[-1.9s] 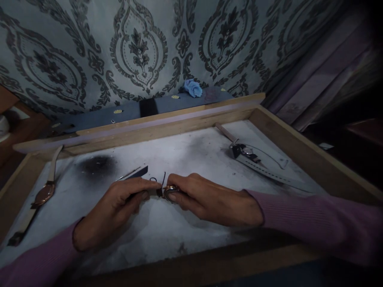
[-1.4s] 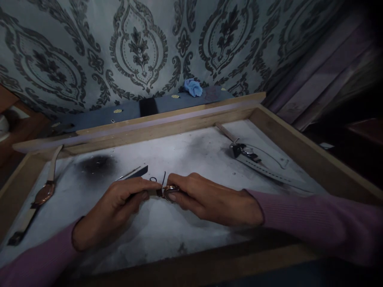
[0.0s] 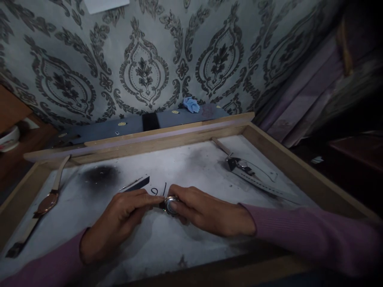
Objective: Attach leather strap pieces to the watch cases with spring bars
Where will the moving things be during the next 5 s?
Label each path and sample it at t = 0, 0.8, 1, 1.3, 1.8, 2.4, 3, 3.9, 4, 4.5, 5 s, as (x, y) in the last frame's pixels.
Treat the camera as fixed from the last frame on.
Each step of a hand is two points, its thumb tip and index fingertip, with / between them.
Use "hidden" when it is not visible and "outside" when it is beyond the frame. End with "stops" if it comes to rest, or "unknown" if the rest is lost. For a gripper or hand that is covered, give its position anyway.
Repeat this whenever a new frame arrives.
right hand: (170, 205)/(177, 211) (169, 209)/(175, 214) (169, 209)/(174, 213) (172, 216)/(173, 213) (172, 215)/(171, 217) (172, 213)/(172, 214) (170, 211)/(172, 214) (171, 211)/(173, 213) (172, 211)/(174, 213) (171, 210)/(172, 214) (170, 207)/(173, 211)

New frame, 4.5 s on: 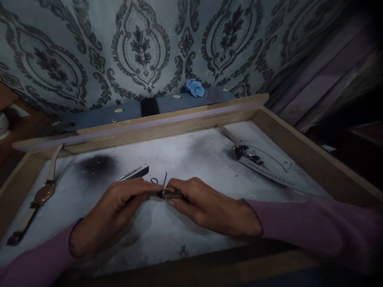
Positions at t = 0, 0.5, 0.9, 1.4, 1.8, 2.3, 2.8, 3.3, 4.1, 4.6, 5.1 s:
left hand: (149, 193)/(167, 189) (149, 193)/(167, 189) (150, 192)/(169, 185) (149, 193)/(168, 187) (152, 196)/(170, 190) (153, 196)/(173, 189) (152, 198)/(174, 192) (153, 199)/(172, 194) (152, 199)/(169, 194) stops
right hand: (172, 201)/(173, 205) (171, 198)/(174, 202) (170, 197)/(163, 197) (171, 199)/(163, 198) (170, 200)/(171, 204) (165, 201)/(169, 206) (166, 201)/(170, 209) stops

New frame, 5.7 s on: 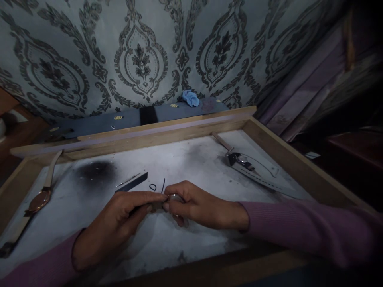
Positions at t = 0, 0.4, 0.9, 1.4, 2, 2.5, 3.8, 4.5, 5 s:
left hand: (151, 205)/(169, 198) (153, 205)/(167, 200) (153, 207)/(168, 204) (154, 206)/(170, 205) (153, 205)/(168, 199) (152, 205)/(168, 200) (151, 205)/(164, 208) (153, 206)/(169, 201) (155, 208)/(168, 205)
right hand: (162, 207)/(167, 215) (164, 207)/(166, 215) (163, 208)/(166, 216) (163, 207)/(166, 216) (161, 207)/(166, 216) (161, 206)/(167, 215) (160, 212)/(168, 218) (160, 210)/(158, 201) (160, 214)/(163, 211)

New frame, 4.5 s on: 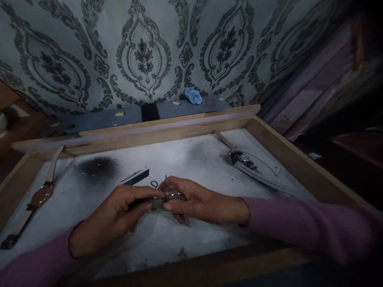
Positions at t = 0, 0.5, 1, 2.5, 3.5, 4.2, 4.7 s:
right hand: (162, 207)/(160, 198) (163, 210)/(165, 208) (162, 208)/(167, 207) stops

